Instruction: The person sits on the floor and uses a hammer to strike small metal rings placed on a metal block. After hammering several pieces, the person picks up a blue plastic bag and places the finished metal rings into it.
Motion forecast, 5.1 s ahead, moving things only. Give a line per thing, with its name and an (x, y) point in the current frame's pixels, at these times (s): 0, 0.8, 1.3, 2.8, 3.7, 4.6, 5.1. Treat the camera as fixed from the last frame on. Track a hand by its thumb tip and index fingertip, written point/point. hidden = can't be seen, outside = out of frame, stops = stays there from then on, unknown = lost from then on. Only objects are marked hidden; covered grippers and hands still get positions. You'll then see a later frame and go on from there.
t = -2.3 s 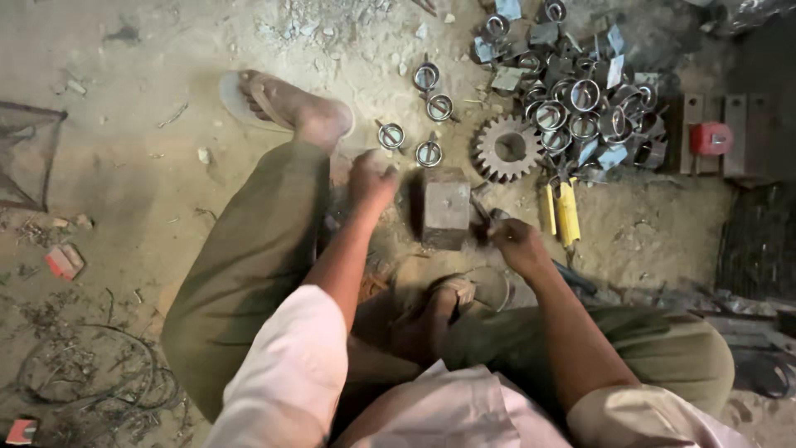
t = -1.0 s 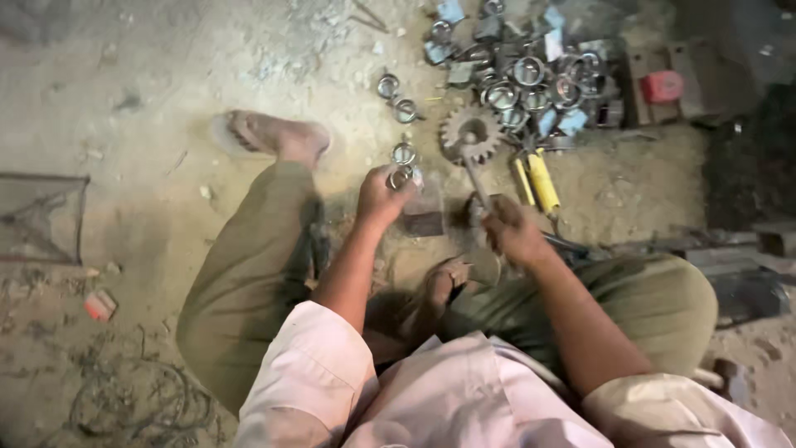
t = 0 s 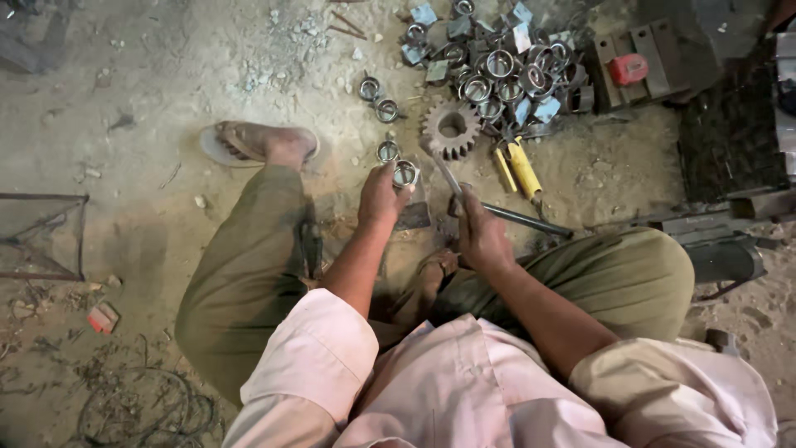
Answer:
small hammer: (453, 182) (458, 187) (465, 174) (438, 194) (453, 186) (458, 180) (443, 205)
right hand: (461, 221)/(462, 189) (467, 215)/(470, 193) (468, 208)/(472, 182) (454, 224)/(452, 199) (463, 219)/(463, 203) (463, 215)/(466, 196) (453, 229)/(454, 220)

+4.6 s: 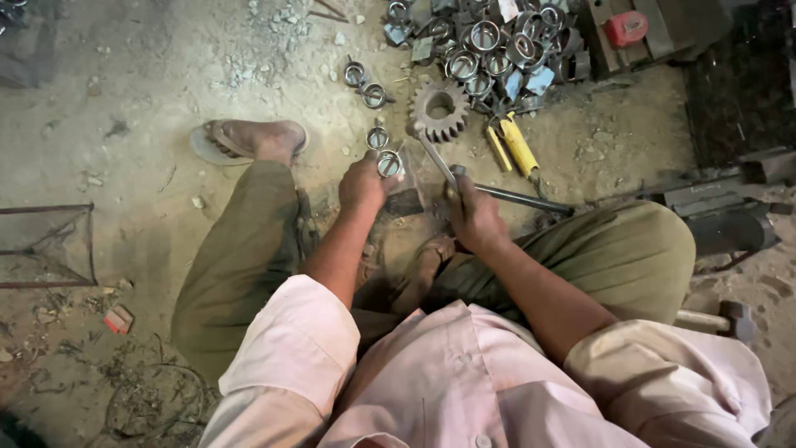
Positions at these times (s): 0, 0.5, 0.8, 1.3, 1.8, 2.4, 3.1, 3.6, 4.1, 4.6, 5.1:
small hammer: (440, 164) (430, 191) (457, 176) (448, 168) (448, 168) (455, 161) (475, 160) (447, 162) (445, 159) (446, 161) (436, 173)
metal ring with pin: (388, 163) (385, 166) (388, 178) (414, 207) (437, 96) hidden hidden hidden hidden hidden hidden
metal ring with pin: (377, 137) (377, 137) (377, 137) (377, 137) (377, 137) (374, 140) (377, 148) (391, 164) (388, 166) (380, 162) (387, 159)
left hand: (399, 179)/(377, 161) (398, 179)/(378, 160) (400, 192)/(380, 164) (419, 224)/(412, 182) (357, 147)/(351, 137) (360, 139)/(358, 141) (364, 149)/(361, 141) (393, 182)/(385, 148) (388, 182)/(382, 149) (395, 170)/(366, 139) (387, 172)/(382, 141)
right hand: (452, 200)/(454, 180) (445, 215)/(446, 206) (471, 198)/(473, 188) (420, 204)/(420, 209) (438, 92)/(435, 102) (457, 178)/(475, 166) (479, 178)/(484, 170) (460, 189)/(464, 172) (455, 194)/(461, 180) (459, 190)/(464, 180) (449, 201)/(454, 193)

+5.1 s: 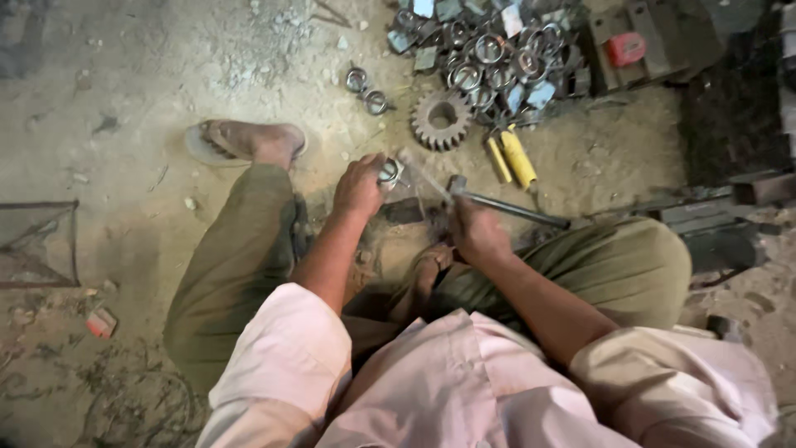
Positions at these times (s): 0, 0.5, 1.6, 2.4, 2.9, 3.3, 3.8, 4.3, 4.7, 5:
small hammer: (437, 187) (443, 179) (450, 180) (455, 202) (455, 202) (455, 202) (437, 206) (462, 208) (436, 181) (442, 161)
metal ring with pin: (388, 171) (389, 175) (391, 170) (419, 130) hidden hidden hidden hidden hidden hidden
metal ring with pin: (376, 102) (376, 102) (376, 102) (376, 102) (367, 99) (368, 110) (372, 122) (363, 152) (389, 169) (392, 171)
left hand: (387, 184)/(384, 153) (402, 180)/(373, 165) (395, 185)/(379, 159) (397, 157)/(378, 120) (368, 108)/(361, 83) (361, 106)/(356, 87) (377, 115)/(353, 109) (345, 136)/(356, 133) (398, 181)/(383, 150) (397, 185)/(384, 155)
right hand: (450, 215)/(455, 207) (458, 208)/(464, 200) (464, 210)/(470, 203) (434, 123)/(433, 130) (441, 158)/(449, 162) (441, 207)/(463, 195) (431, 225)/(443, 222) (459, 212)/(462, 221) (450, 193)/(451, 187) (447, 189)/(446, 179)

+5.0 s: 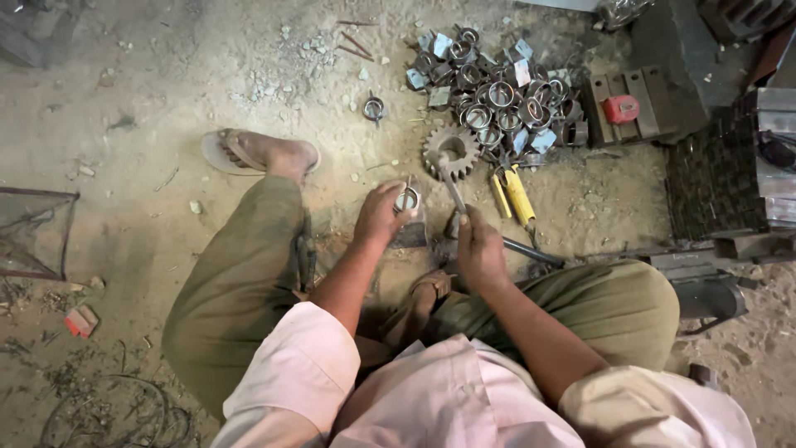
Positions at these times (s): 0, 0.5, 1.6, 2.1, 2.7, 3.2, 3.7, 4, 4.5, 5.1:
small hammer: (456, 195) (443, 219) (453, 205) (439, 214) (444, 206) (452, 200) (438, 211) (451, 203) (468, 211) (480, 202)
metal ring with pin: (405, 199) (403, 199) (395, 193) (394, 188) (395, 186) (397, 191) (396, 193) (396, 196) (395, 195) (452, 219)
left hand: (411, 213)/(402, 184) (410, 212)/(401, 183) (402, 209)/(389, 183) (397, 204)/(385, 175) (399, 200)/(376, 190) (404, 207)/(398, 178) (405, 209)/(396, 180) (403, 210)/(394, 184) (406, 210)/(397, 181) (437, 176)/(427, 144)
right hand: (462, 223)/(462, 213) (454, 233)/(454, 225) (464, 227)/(466, 230) (450, 229)/(450, 216) (452, 230)/(453, 231) (460, 225)/(461, 212) (448, 233)/(450, 224) (459, 227)/(459, 228) (475, 224)/(478, 222) (459, 212)/(469, 220)

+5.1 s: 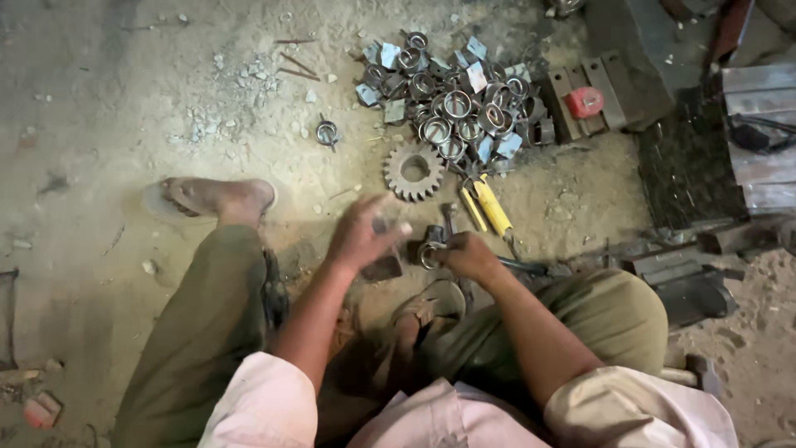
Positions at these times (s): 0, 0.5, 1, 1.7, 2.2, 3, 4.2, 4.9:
small hammer: (453, 239) (453, 239) (453, 239) (470, 236) (426, 261) (415, 258) (417, 250) (420, 257)
metal ring with pin: (432, 254) (484, 148) (465, 146) stops
metal ring with pin: (327, 132) (327, 132) (323, 157) (380, 231) (366, 229) (373, 234) (370, 225) (364, 228)
left hand: (405, 227)/(390, 194) (338, 148)/(333, 126) (324, 146)/(318, 142) (380, 261)/(375, 232) (373, 258)/(363, 229) (379, 261)/(364, 231) (379, 256)/(360, 233) (381, 254)/(349, 241)
right hand: (434, 255)/(446, 261) (484, 147)/(482, 153) (457, 158)/(495, 129) (460, 241)/(468, 243) (437, 287)/(439, 261) (432, 291)/(430, 272) (430, 281)/(434, 256) (434, 286)/(435, 267)

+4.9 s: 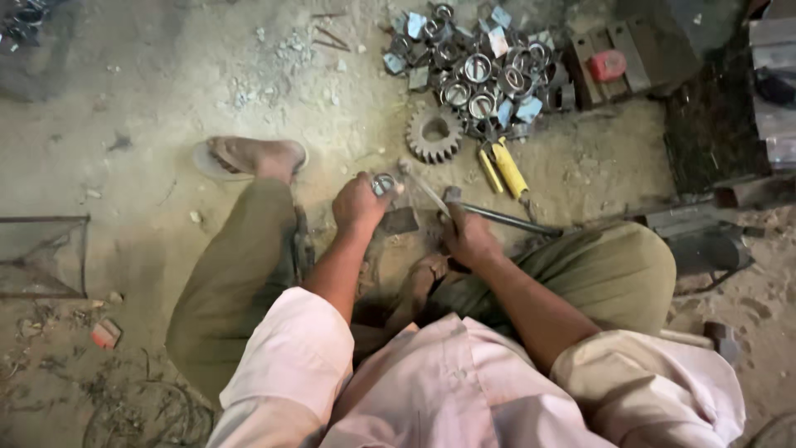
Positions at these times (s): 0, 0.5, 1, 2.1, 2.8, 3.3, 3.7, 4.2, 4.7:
small hammer: (432, 197) (437, 180) (424, 195) (439, 183) (424, 197) (443, 204) hidden hidden hidden
metal ring with pin: (382, 185) (385, 183) (382, 185) (379, 188) (380, 187) (377, 191) (394, 227) (392, 224) (414, 227)
left hand: (396, 194)/(366, 183) (390, 197)/(379, 170) (387, 198)/(376, 171) (390, 193)/(368, 181) (388, 197)/(370, 181) (381, 197)/(367, 184) (392, 243)/(371, 215) outside outside
right hand: (445, 225)/(446, 208) (449, 215)/(451, 192) (443, 226)/(449, 191) (448, 215)/(454, 205) (439, 227)/(441, 214) (460, 229)/(467, 224) (413, 212)/(413, 215) (390, 244)/(388, 230) (386, 239)/(388, 226)

